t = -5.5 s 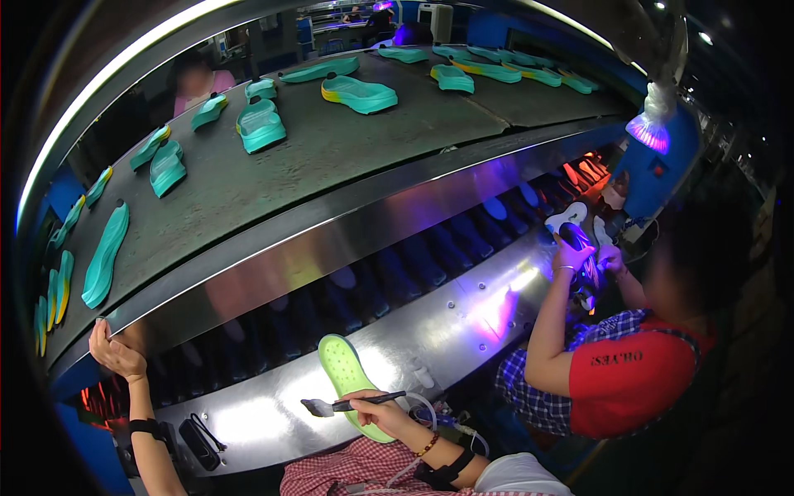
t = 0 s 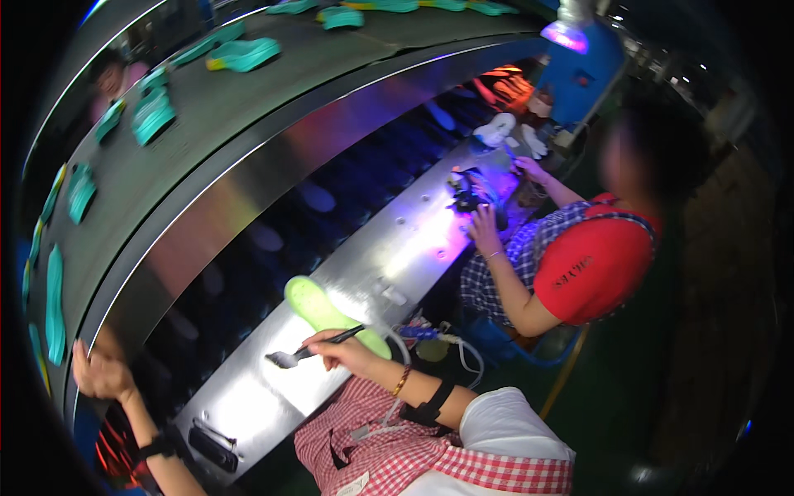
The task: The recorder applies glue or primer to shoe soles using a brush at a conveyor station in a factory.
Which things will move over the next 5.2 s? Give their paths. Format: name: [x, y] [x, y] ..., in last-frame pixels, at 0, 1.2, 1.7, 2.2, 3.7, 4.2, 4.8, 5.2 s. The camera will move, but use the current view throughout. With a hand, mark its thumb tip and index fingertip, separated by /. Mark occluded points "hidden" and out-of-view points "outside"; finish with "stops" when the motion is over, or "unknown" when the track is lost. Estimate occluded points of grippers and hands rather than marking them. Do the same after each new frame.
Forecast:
black-handled glue brush: [310, 348] [345, 323] [394, 310] [543, 306] [347, 324] [300, 366] [257, 375] [288, 407]
teal and yellow shoe sole: [55, 304] [60, 237] [59, 227] [57, 228] [132, 342] [279, 396] [278, 386] [253, 400]
teal and yellow shoe sole: [81, 192] [81, 192] [81, 192] [78, 199] [117, 179] stops
left hand: [90, 353]/[76, 339] [68, 257]/[57, 214] [70, 253]/[73, 214] [69, 251]/[72, 217] [160, 411]/[155, 374] [226, 397]/[264, 362] [230, 393]/[253, 359] [208, 401]/[238, 366]
right hand: [312, 348]/[304, 346] [351, 321]/[344, 316] [382, 311]/[373, 301] [594, 337]/[561, 305] [350, 334]/[342, 319] [303, 372]/[290, 360] [255, 385]/[245, 373] [286, 419]/[273, 409]

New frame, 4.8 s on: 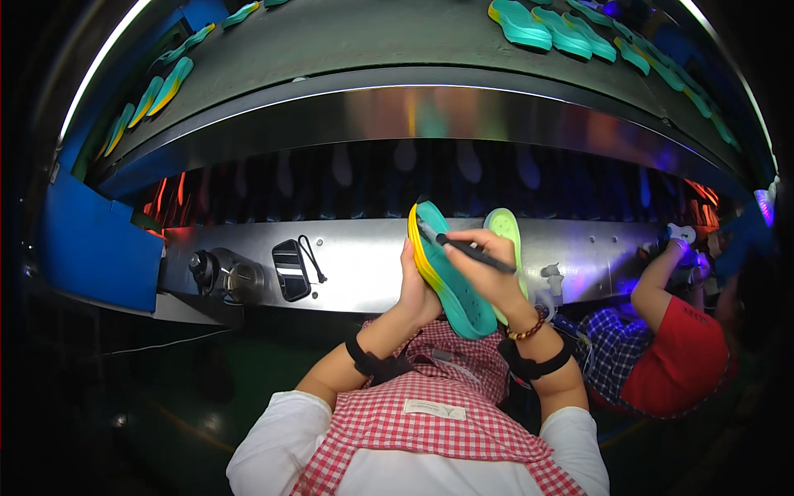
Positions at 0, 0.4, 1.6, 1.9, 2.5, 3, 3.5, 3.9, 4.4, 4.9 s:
black-handled glue brush: [462, 247] [488, 287] [505, 290] [499, 283] [513, 325] [522, 319] [527, 302] [516, 341] [510, 316] [526, 292]
teal and yellow shoe sole: [449, 270] [427, 262] [388, 224] [408, 201] [496, 250] [477, 284] [440, 255] [437, 253] [437, 229] [440, 212]
left hand: [401, 242]/[447, 235] [377, 231]/[441, 228] [309, 221]/[390, 184] [347, 213]/[423, 185] [438, 240]/[474, 255] [433, 257]/[453, 273] [376, 212]/[452, 215] [372, 219]/[444, 211] [366, 210]/[446, 194] [378, 185]/[450, 178]
right hand: [452, 252]/[451, 237] [476, 295]/[470, 280] [494, 304]/[493, 282] [498, 288]/[489, 273] [497, 344]/[487, 326] [522, 334]/[510, 320] [523, 314]/[522, 294] [493, 345]/[488, 335] [499, 331]/[494, 315] [522, 302]/[515, 285]

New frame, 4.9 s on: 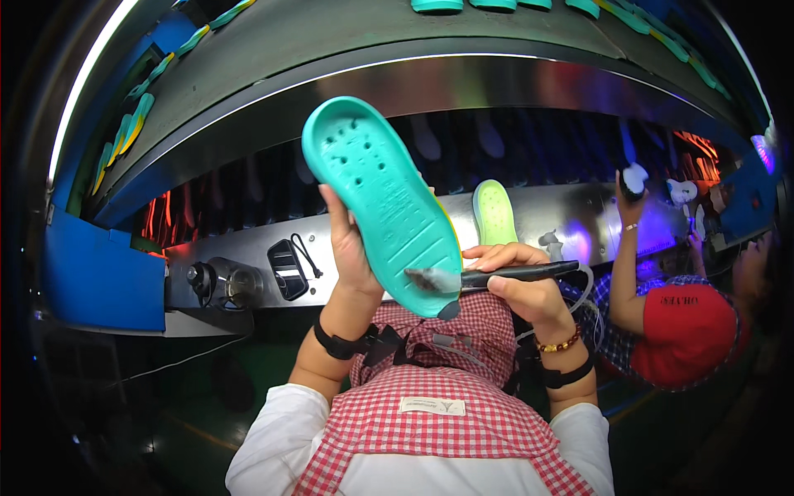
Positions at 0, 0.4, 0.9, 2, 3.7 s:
black-handled glue brush: [490, 277] [481, 278] [482, 289] [528, 284] [514, 246]
teal and yellow shoe sole: [383, 206] [400, 185] [416, 173] [449, 261] [158, 98]
left hand: [323, 188]/[399, 166] [345, 211]/[410, 185] [348, 205]/[410, 183] [410, 245]/[430, 251] [246, 107]/[246, 91]
right hand: [487, 287]/[478, 271] [473, 289]/[466, 269] [470, 300]/[467, 284] [520, 295]/[508, 282] [521, 246]/[512, 237]

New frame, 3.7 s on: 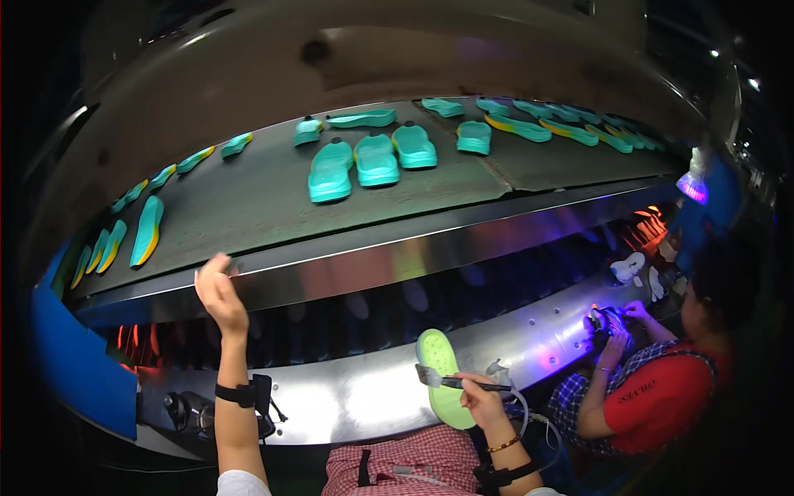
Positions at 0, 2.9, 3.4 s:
black-handled glue brush: [459, 383] [439, 393] [446, 389]
left hand: [219, 275]/[218, 257] [238, 279]/[230, 262] [313, 219]/[287, 182]
right hand: [465, 382]/[456, 376] [442, 393]/[434, 388] [450, 389]/[442, 381]

